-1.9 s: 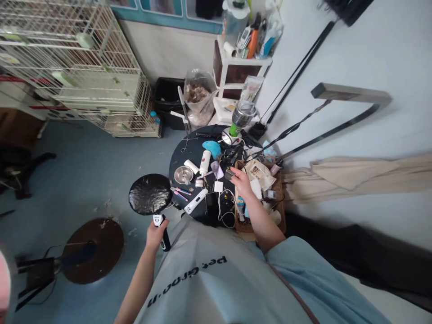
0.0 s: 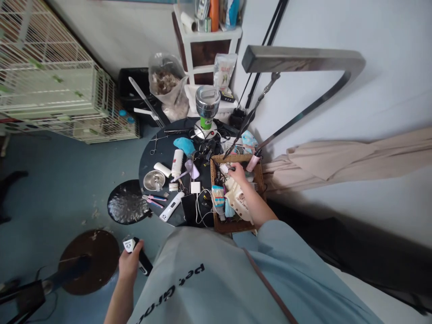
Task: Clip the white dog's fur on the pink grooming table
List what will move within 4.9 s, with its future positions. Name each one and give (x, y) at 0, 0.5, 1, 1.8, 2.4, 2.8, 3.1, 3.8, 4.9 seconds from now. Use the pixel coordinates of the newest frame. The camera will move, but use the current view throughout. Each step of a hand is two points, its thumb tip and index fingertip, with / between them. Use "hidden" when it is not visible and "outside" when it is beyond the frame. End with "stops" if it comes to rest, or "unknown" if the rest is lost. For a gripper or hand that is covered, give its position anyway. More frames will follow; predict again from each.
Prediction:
black and white electric clipper: (138, 256) (138, 253) (139, 252) (141, 252) (141, 252) (142, 256) (142, 256) (131, 261) outside
clipper guard comb: hidden hidden hidden (235, 177) (217, 177) (220, 176) (225, 177) hidden outside
left hand: (143, 240)/(142, 247) (144, 239)/(142, 245) (145, 239)/(143, 246) (145, 237)/(143, 245) (146, 239)/(144, 246) (145, 242)/(144, 249) (146, 241)/(144, 247) (132, 252)/(132, 250) outside
right hand: (229, 170)/(229, 166) (238, 171)/(236, 166) unknown

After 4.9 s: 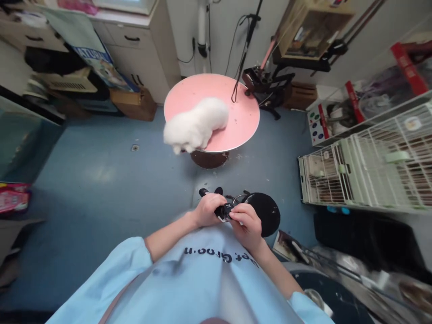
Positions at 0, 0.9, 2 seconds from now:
black and white electric clipper: (221, 211) (224, 153) (183, 147)
clipper guard comb: (229, 211) hidden (170, 127)
left hand: (231, 214)/(227, 206) (232, 155)/(229, 149) (176, 127)/(183, 131)
right hand: (232, 215)/(230, 217) (235, 156)/(227, 147) (192, 166)/(197, 152)

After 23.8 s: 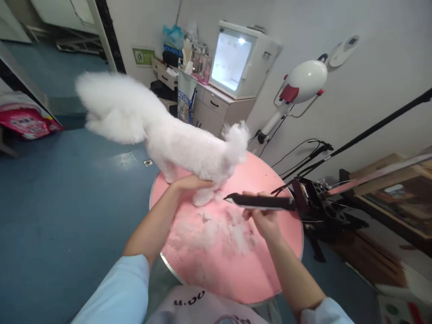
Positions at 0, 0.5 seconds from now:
black and white electric clipper: (260, 202) (245, 194)
right hand: (249, 209)/(253, 196) (233, 194)/(240, 186)

